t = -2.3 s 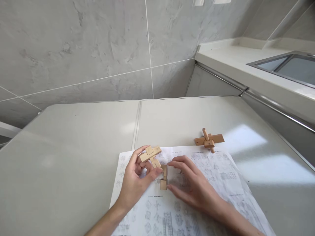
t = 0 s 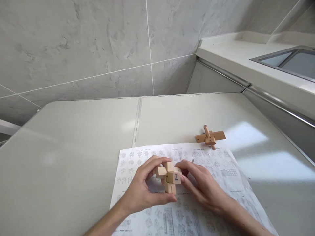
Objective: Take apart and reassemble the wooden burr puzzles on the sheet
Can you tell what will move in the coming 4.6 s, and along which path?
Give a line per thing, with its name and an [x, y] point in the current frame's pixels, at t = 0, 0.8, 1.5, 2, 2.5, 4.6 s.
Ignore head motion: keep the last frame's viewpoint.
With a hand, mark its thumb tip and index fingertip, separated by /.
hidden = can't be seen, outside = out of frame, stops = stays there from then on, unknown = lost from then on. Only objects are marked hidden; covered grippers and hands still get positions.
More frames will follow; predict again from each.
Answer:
light wooden notched block 1: [170, 178] [188, 143] [196, 140] stops
light wooden notched block 3: [166, 172] [189, 142] [198, 139] stops
light wooden notched block 2: [174, 177] [188, 145] [197, 140] stops
left hand: [179, 202]/[172, 162] [154, 158]/[157, 157] [151, 165]/[143, 175] [144, 227]/outside unknown
right hand: [179, 176]/[175, 175] [192, 146]/[190, 161] [196, 145]/[193, 152] [188, 151]/[190, 159] [188, 154]/[190, 159] [184, 154]/[191, 161]

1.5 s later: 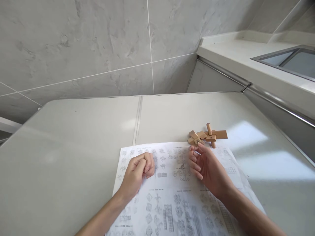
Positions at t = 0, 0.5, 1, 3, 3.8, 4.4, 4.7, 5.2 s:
brown C-notched wooden slat 1: [211, 136] [211, 136] [211, 136] [211, 136] [211, 136] [211, 136] [210, 132] [220, 129]
brown oval-slotted wooden slat 2: [211, 138] [211, 138] [211, 138] [211, 138] [211, 138] [211, 138] [210, 137] [221, 133]
brown C-notched wooden slat 3: [214, 135] [214, 135] [214, 135] [214, 135] [214, 135] [214, 135] [213, 135] [221, 132]
left hand: [151, 163]/[143, 172] [145, 218]/outside unknown
right hand: [196, 143]/[193, 150] [188, 149]/[190, 157] [188, 152]/[190, 157] [184, 152]/[190, 159] [197, 141]/[194, 149] [198, 137]/[194, 151] [207, 132]/[205, 153] [216, 134]/[218, 149]

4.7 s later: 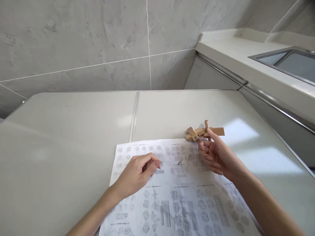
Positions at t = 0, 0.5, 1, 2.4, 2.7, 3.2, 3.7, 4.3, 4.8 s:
brown C-notched wooden slat 1: [208, 129] [218, 127] [205, 137] [176, 165] [172, 164] [170, 163] [170, 163] [171, 163] [168, 158]
brown oval-slotted wooden slat 2: [208, 134] [218, 130] [202, 148] [168, 161] [168, 163] [168, 163] [168, 163] [168, 163] [166, 161]
brown C-notched wooden slat 3: [211, 132] [220, 129] [209, 144] [171, 173] [169, 173] [166, 170] [166, 170] [165, 175] [164, 169]
left hand: [158, 160]/[159, 172] [156, 162]/[159, 175] [160, 179]/[160, 184] [157, 207]/[166, 149] [153, 183]/[169, 151] [152, 173]/[169, 152] [166, 177]/[171, 153] [168, 190]/[169, 154] [164, 176]/[167, 150]
right hand: [205, 129]/[203, 150] [213, 131]/[215, 146] [199, 154]/[198, 164] [176, 177]/[186, 189] [175, 174]/[184, 191] [173, 174]/[183, 190] [173, 174]/[182, 189] [174, 173]/[185, 186] [172, 173]/[181, 155]

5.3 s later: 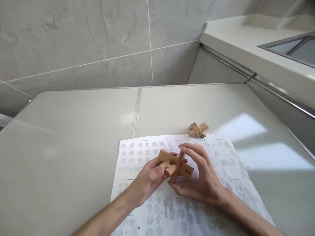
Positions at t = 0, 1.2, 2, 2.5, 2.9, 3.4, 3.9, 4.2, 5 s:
brown C-notched wooden slat 1: [177, 167] [172, 167] [173, 151] stops
brown oval-slotted wooden slat 2: [176, 164] [163, 154] [169, 157] [172, 154] [171, 155] [170, 156] [171, 160] [170, 160] [172, 153]
brown C-notched wooden slat 3: [168, 168] [155, 160] [168, 167] [170, 171] [167, 176] [165, 177] [165, 181] [167, 181] [165, 176]
left hand: [164, 164]/[182, 156] [145, 158]/[168, 146] [168, 182]/[171, 148] [172, 195]/[173, 150] [160, 151]/[171, 153] [159, 152]/[168, 156] [163, 153]/[171, 159] [164, 154]/[170, 160] [167, 158]/[162, 147]
right hand: [176, 172]/[181, 148] [173, 169]/[169, 146] [181, 164]/[181, 171] [183, 160]/[191, 171] [182, 162]/[189, 171] [180, 164]/[181, 172] [176, 169]/[180, 176] [176, 167]/[173, 168] [180, 160]/[178, 163]

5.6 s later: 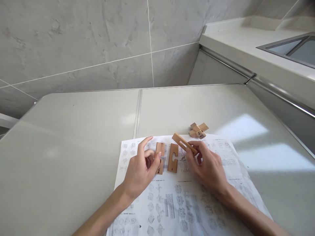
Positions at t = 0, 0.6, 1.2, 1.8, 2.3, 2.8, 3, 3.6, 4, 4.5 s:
brown C-notched wooden slat 1: [173, 158] [173, 158] [173, 158] [165, 166] [164, 162] [162, 160] [160, 163] [143, 154] [134, 153] [136, 151]
brown oval-slotted wooden slat 2: [185, 144] [185, 147] [180, 147] [170, 160] [170, 158] [170, 157] [169, 161] [150, 151] [142, 150] [143, 150]
brown C-notched wooden slat 3: [159, 158] [154, 153] [154, 153] hidden hidden [155, 164] [155, 167] hidden hidden hidden
left hand: [160, 153]/[153, 138] [154, 149]/[151, 138] [157, 152]/[153, 138] [177, 183]/[171, 145] [173, 176]/[166, 143] [169, 171]/[165, 142] [171, 175]/[170, 146] [152, 157]/[152, 136] [142, 157]/[146, 136] [144, 155]/[146, 135]
right hand: [189, 150]/[188, 148] [187, 153]/[185, 144] [183, 152]/[182, 146] [176, 163]/[172, 158] [177, 161]/[173, 157] [176, 161]/[172, 159] [175, 164]/[169, 161] [176, 165]/[168, 163] [176, 163]/[168, 162] [177, 161]/[171, 161]

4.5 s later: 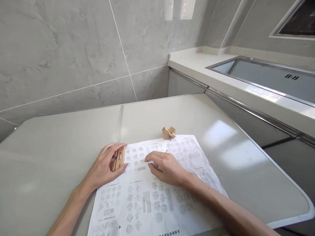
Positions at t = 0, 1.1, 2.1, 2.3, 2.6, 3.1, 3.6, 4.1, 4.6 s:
light wooden notched block 1: [169, 133] [169, 133] [164, 133] [158, 139] [140, 164] [139, 178] [139, 187] [138, 186] [141, 181]
light wooden notched block 3: [169, 132] [169, 132] [164, 131] [158, 139] [138, 164] [135, 176] [139, 184] [138, 184] [140, 180]
light wooden notched block 2: [169, 134] [169, 134] [165, 134] [158, 136] [140, 161] [140, 174] [143, 184] [141, 183] [144, 177]
brown C-notched wooden slat 1: [115, 160] [115, 161] [113, 164] [106, 165] stops
brown oval-slotted wooden slat 2: [120, 157] [120, 159] [116, 162] [112, 162] stops
left hand: [125, 163]/[125, 146] [127, 164]/[126, 146] [126, 163]/[125, 147] [132, 168]/[135, 155] [140, 185]/[134, 152] [143, 198]/[139, 170] [144, 214]/[143, 179] [146, 212]/[141, 177] [150, 202]/[137, 173]
right hand: [151, 164]/[145, 165] [161, 146]/[167, 125] [162, 145]/[164, 138] [157, 153]/[158, 150] [147, 179]/[150, 178] [142, 179]/[142, 175] [141, 201]/[146, 200] [137, 199]/[146, 196] [144, 182]/[145, 179]

